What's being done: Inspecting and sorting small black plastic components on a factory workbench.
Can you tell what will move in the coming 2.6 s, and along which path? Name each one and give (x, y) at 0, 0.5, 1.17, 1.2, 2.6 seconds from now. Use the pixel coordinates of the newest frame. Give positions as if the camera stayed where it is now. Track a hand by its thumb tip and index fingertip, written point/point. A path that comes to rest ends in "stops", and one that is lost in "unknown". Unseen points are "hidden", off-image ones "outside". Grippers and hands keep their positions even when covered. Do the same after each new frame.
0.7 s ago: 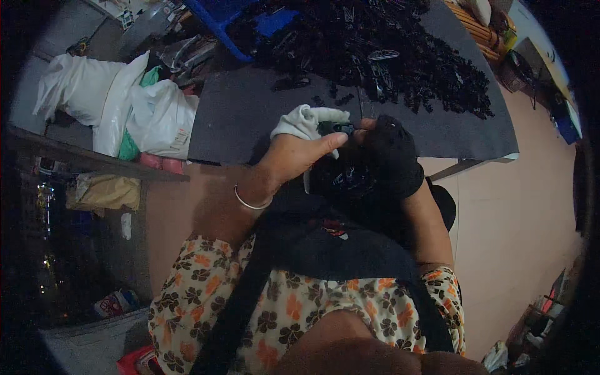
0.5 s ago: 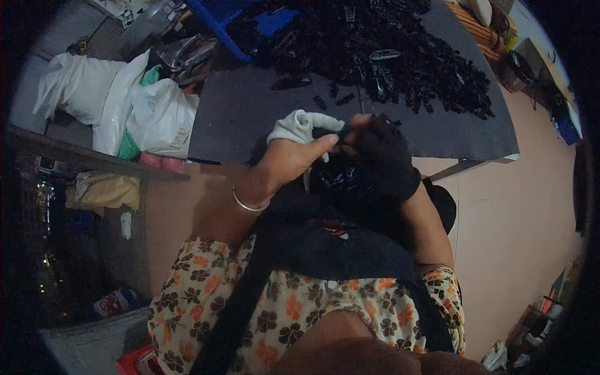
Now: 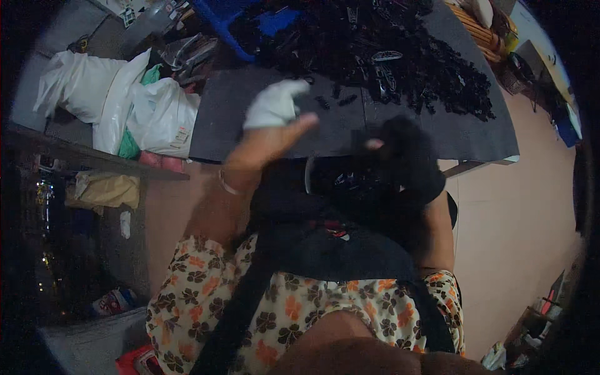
black plastic clip: (306, 91) (318, 98) (340, 133) stops
left hand: (312, 118)/(308, 94) (312, 104)/(314, 86) (341, 143)/(347, 125) (340, 143)/(347, 124) (335, 144)/(340, 131)
right hand: (368, 154)/(371, 139) (383, 130)/(383, 119) (355, 154)/(359, 141) (357, 154)/(360, 140) (351, 145)/(360, 133)

